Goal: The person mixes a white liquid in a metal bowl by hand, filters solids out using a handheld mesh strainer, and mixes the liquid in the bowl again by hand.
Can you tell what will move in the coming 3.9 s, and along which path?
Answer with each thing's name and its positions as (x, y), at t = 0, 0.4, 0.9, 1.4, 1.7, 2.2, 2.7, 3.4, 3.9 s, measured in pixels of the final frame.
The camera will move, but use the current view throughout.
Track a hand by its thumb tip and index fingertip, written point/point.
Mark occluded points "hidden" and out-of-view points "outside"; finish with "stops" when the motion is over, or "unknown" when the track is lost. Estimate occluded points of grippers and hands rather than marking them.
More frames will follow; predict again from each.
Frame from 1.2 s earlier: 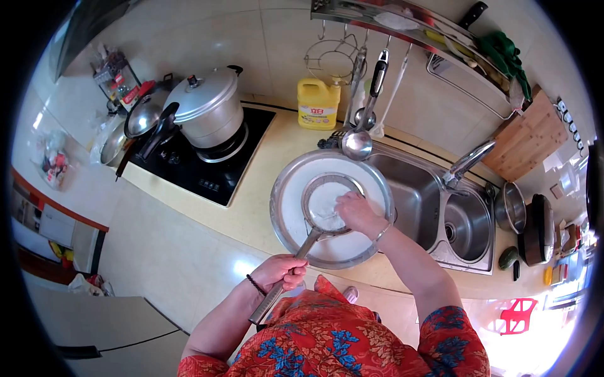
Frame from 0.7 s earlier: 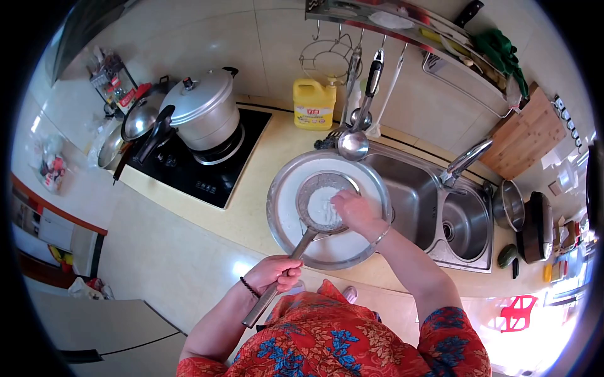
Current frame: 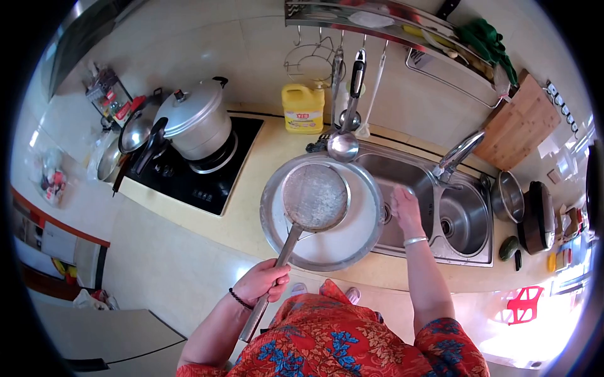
long-handled metal mesh strainer: (303, 218) (369, 205) (415, 211) (404, 207) (398, 199) (396, 210) stops
left hand: (288, 268)/(289, 274) (371, 253)/(372, 260) (429, 238)/(431, 246) (371, 274)/(370, 273) (362, 275)/(361, 275) (337, 283)/(337, 282) (260, 213)/(255, 211) (261, 199)/(266, 205) (262, 198)/(266, 204)
right hand: (394, 190)/(389, 195) (421, 228)/(420, 232) (440, 251)/(432, 258) (429, 253)/(430, 234) (427, 250)/(427, 231) (424, 240)/(428, 229) (330, 198)/(331, 184) (315, 231)/(315, 233) (295, 218)/(295, 214)

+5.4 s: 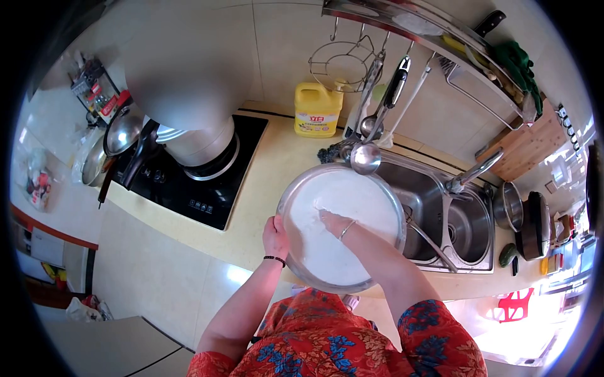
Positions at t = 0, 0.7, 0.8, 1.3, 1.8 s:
right hand: (320, 219)/(317, 216) (350, 247)/(352, 248) (342, 251)/(343, 252) (298, 246)/(301, 247) (306, 223)/(309, 227)

